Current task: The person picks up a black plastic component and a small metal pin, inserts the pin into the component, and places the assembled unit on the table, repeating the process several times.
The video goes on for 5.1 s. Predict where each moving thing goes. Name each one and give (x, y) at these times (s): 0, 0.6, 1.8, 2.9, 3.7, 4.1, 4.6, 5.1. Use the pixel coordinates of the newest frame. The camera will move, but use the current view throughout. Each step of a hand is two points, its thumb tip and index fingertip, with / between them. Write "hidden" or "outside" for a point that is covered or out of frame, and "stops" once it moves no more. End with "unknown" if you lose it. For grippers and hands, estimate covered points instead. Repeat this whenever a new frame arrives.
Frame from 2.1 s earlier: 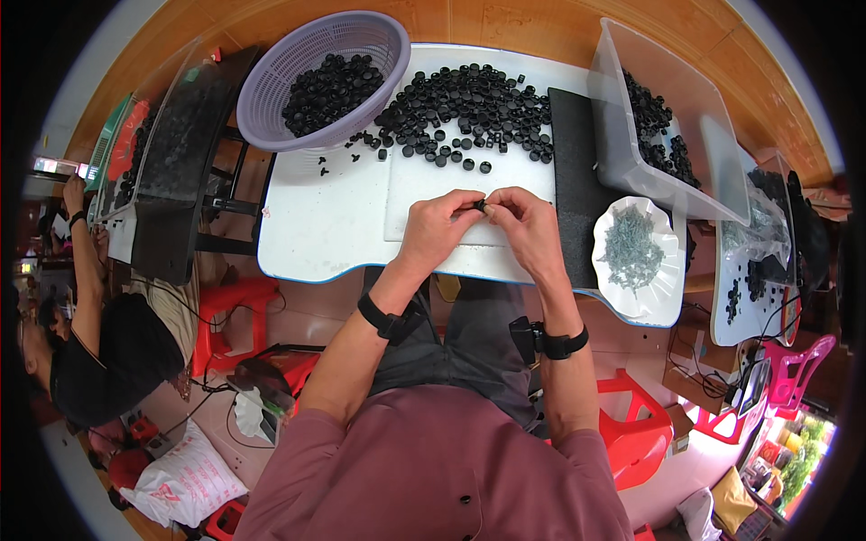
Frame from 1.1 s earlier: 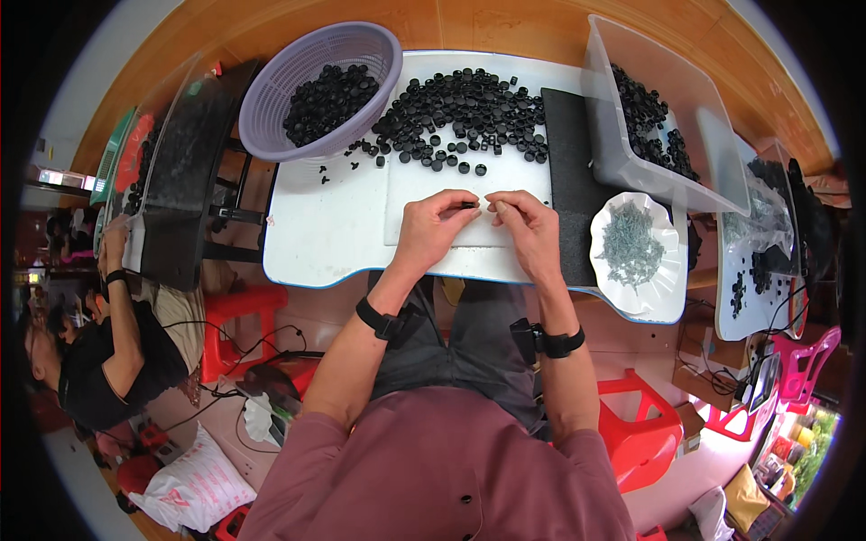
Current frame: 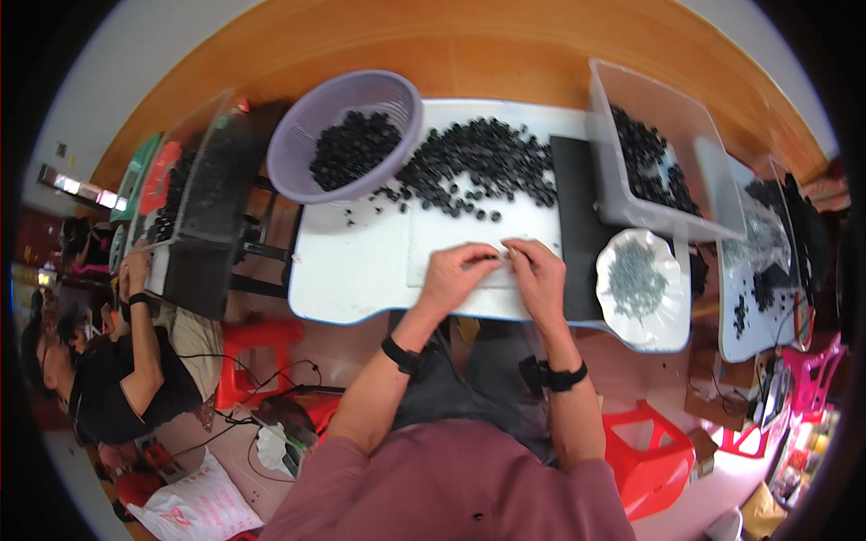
small black plastic insert: hidden hidden (488, 227) (494, 244) stops
left hand: (495, 265)/(495, 253) (387, 154)/(378, 123) (486, 232)/(486, 222) (491, 252)/(494, 239) stops
right hand: (515, 252)/(506, 242) (522, 245)/(517, 236) (532, 238)/(530, 229) (509, 250)/(506, 243) (505, 246)/(503, 245) stops

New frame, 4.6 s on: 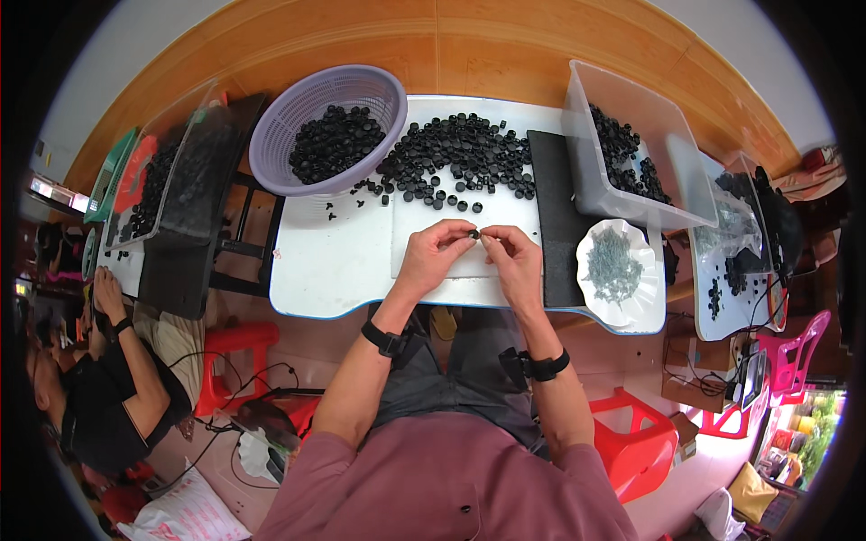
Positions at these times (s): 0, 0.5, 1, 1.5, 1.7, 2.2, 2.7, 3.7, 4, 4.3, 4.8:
black round plastic cap: (476, 207) (476, 207) (476, 207) (476, 207) (476, 207) (474, 208) (473, 228) (479, 233) stops
small black plastic insert: (475, 234) (475, 235) (480, 238) (478, 240) (480, 241) (500, 228) (488, 231) hidden hidden hidden hidden
small metal pin: (478, 235) (476, 236) (480, 241) (478, 242) (478, 244) (498, 231) (487, 234) hidden hidden hidden hidden
left hand: (470, 242)/(471, 228) (471, 242)/(473, 227) (472, 245)/(473, 235) (471, 243)/(471, 236) (472, 244)/(472, 237) (473, 217)/(473, 201) (475, 238)/(471, 220) (478, 242)/(475, 224) stops
right hand: (484, 239)/(482, 232) (479, 241)/(480, 233) (483, 242)/(484, 235) (484, 242)/(483, 234) (484, 244)/(483, 235) (502, 234)/(505, 225) (494, 236)/(497, 229) stops

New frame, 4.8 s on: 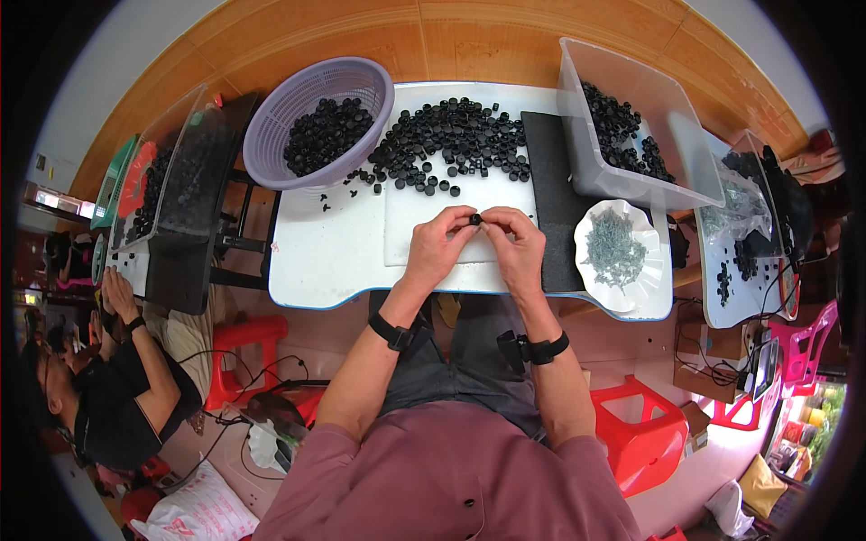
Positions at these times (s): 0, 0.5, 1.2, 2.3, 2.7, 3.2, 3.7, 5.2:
left hand: (475, 229)/(470, 211) (476, 230)/(471, 212) (473, 230)/(470, 213) (471, 229)/(469, 212) (470, 227)/(469, 210) (467, 224)/(466, 210) (471, 229)/(470, 216) (432, 166)/(461, 139)

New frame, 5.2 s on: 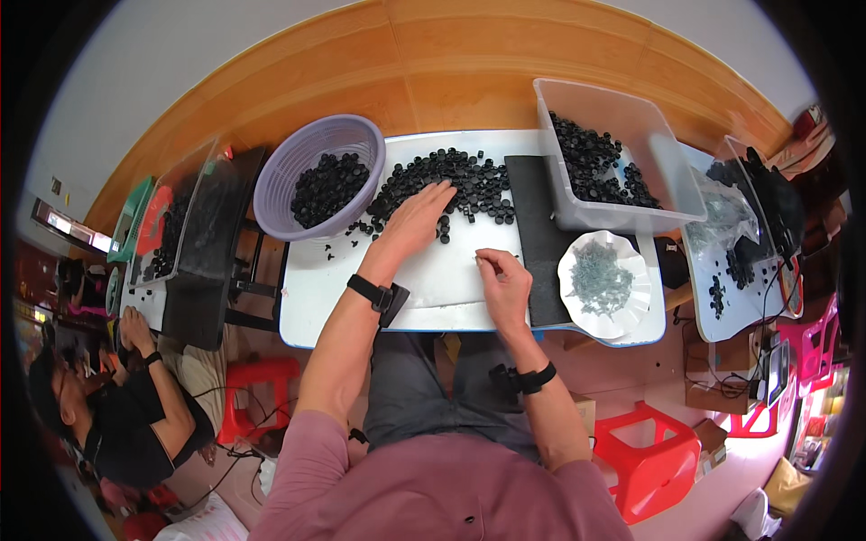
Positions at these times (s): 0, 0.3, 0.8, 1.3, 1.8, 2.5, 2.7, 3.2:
left hand: (425, 215)/(450, 188) (415, 244)/(436, 219) (436, 230)/(443, 209) (398, 254)/(393, 229) (411, 273)/(404, 250) stops

